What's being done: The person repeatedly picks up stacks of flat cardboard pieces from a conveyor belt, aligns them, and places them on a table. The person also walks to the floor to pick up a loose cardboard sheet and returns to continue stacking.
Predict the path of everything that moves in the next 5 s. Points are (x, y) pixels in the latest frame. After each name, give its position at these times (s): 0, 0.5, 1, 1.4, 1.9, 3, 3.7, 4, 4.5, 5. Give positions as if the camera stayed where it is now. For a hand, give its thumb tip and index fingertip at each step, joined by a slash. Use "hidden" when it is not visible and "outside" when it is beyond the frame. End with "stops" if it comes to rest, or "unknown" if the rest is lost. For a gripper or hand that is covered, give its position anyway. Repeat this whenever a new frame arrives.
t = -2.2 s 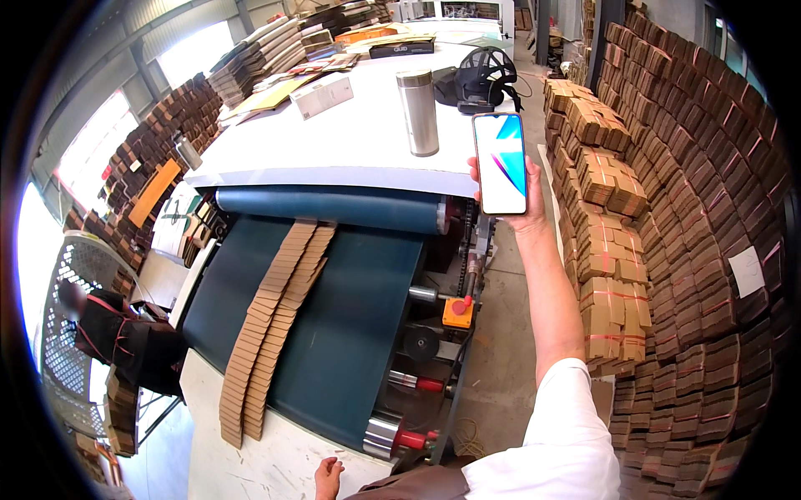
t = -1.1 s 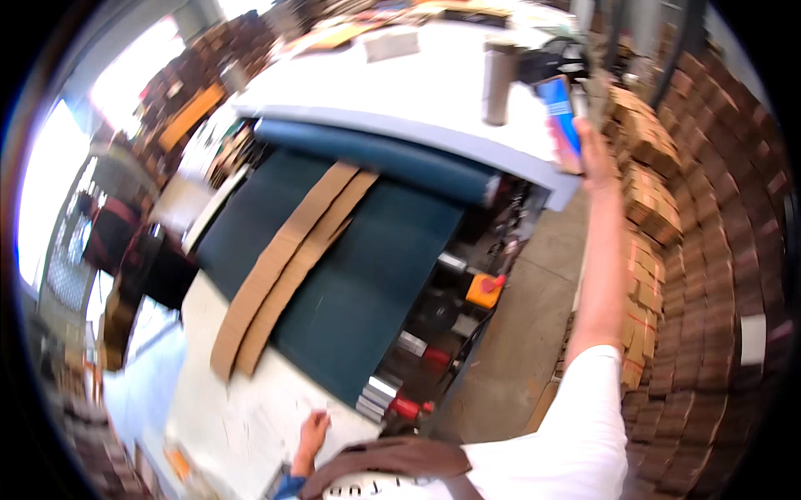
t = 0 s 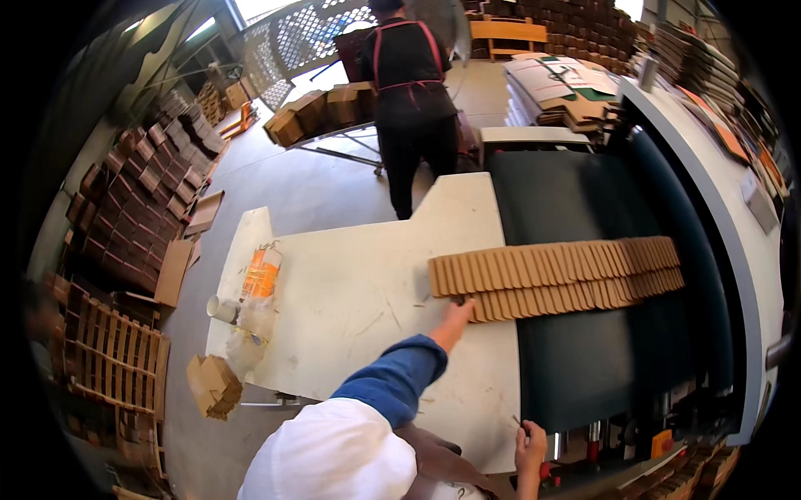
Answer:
stack of flat brown cardboard blanks: (559, 278) (562, 280) (566, 282) (586, 274) (591, 278) (578, 276) (566, 278) (562, 279) (563, 275) (581, 276)
left hand: (475, 299)/(470, 303) (478, 297)/(482, 297) (477, 296)/(481, 288) (537, 288)/(538, 278) (543, 293)/(543, 284) (517, 295)/(518, 289) (502, 295)/(505, 290) (494, 297)/(498, 292) (502, 291)/(505, 284) (540, 294)/(542, 286)
right hand: (525, 431)/(531, 423) (472, 391)/(489, 376) unknown

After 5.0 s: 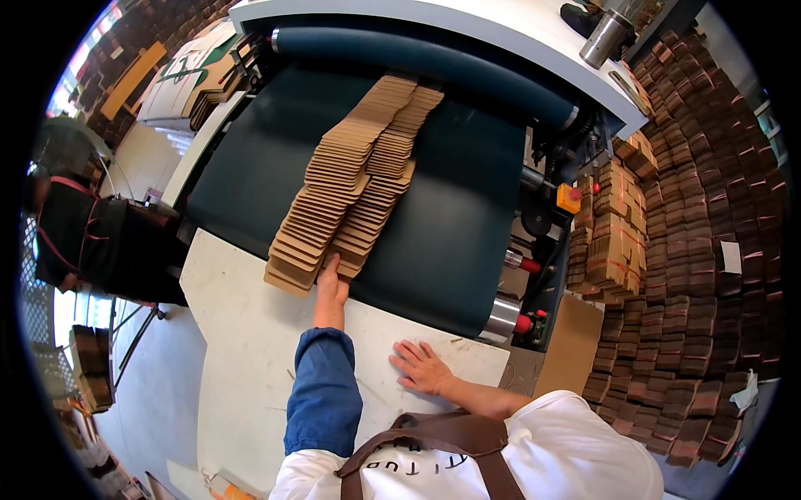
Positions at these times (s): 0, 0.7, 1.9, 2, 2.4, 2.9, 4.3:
stack of flat brown cardboard blanks: (347, 194) (345, 200) (356, 178) (357, 182) (321, 208) (331, 166) (323, 461)
left hand: (338, 254)/(331, 245) (330, 269)/(324, 259) (345, 234)/(339, 225) (341, 246)/(333, 237) (289, 273)/(282, 263) (333, 248)/(286, 204) (267, 470)/(281, 446)
right hand: (402, 380)/(393, 357) (401, 379)/(394, 357) (392, 123)/(405, 109) (386, 131)/(400, 117) (394, 129)/(392, 132) (376, 148)/(364, 145) (350, 442)/(346, 405)

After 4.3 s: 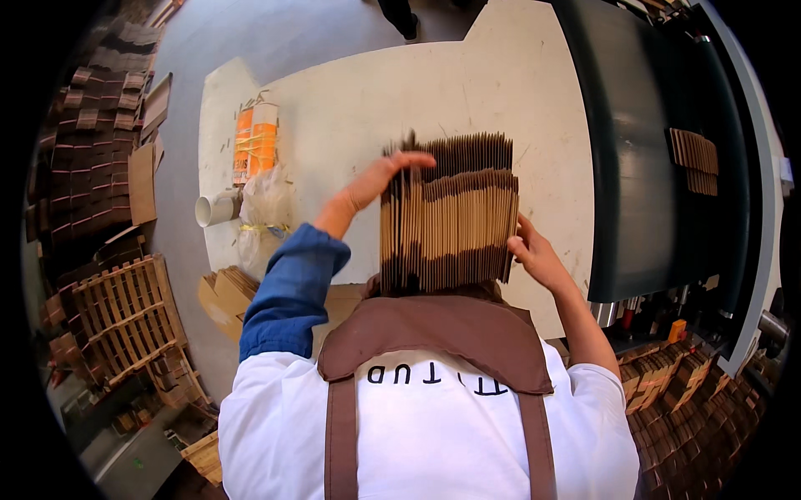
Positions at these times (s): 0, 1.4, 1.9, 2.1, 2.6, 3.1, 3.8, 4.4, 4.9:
stack of flat brown cardboard blanks: (448, 215) (414, 202) (446, 182) (455, 191) (468, 199) (446, 187) (449, 182) (447, 187) (441, 185)
left hand: (403, 154)/(428, 159) (319, 204)/(331, 175) (456, 202)/(440, 169) (474, 206)/(456, 172) (544, 216)/(551, 171) (621, 154)/(619, 154) (594, 132)/(608, 140) (610, 161)/(610, 153) (483, 228)/(476, 200)
right hand: (510, 237)/(515, 212) (496, 200)/(465, 198) (503, 215)/(500, 214) (533, 201)/(539, 173) (522, 209)/(535, 168) (508, 233)/(522, 200) (503, 238)/(507, 220) (505, 217)/(514, 188) (510, 181)/(497, 192)

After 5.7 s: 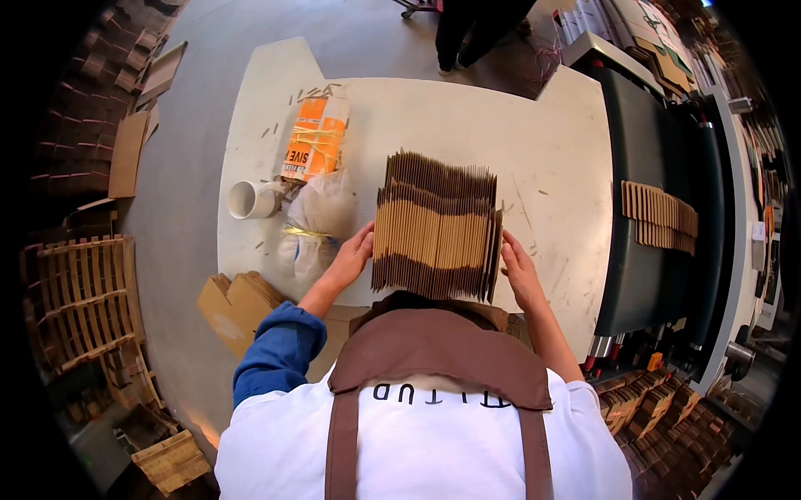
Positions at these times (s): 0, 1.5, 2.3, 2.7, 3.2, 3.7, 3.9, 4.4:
stack of flat brown cardboard blanks: (438, 229) (384, 138) (377, 134) (377, 134) hidden hidden hidden hidden
cardboard bundle tied with pink straps: hidden hidden (636, 55) (636, 55) (563, 126) (643, 305) (661, 406) (592, 452)
left hand: (381, 243)/(382, 221) (424, 184)/(424, 161) (553, 220)/(546, 215) (452, 135)/(468, 136) unknown
right hand: (509, 243)/(508, 232) (445, 207)/(450, 195) (563, 314)/(555, 310) (704, 182)/(691, 178) (659, 122)/(641, 116) (663, 345)/(669, 314) (654, 441)/(667, 415) outside/(555, 495)

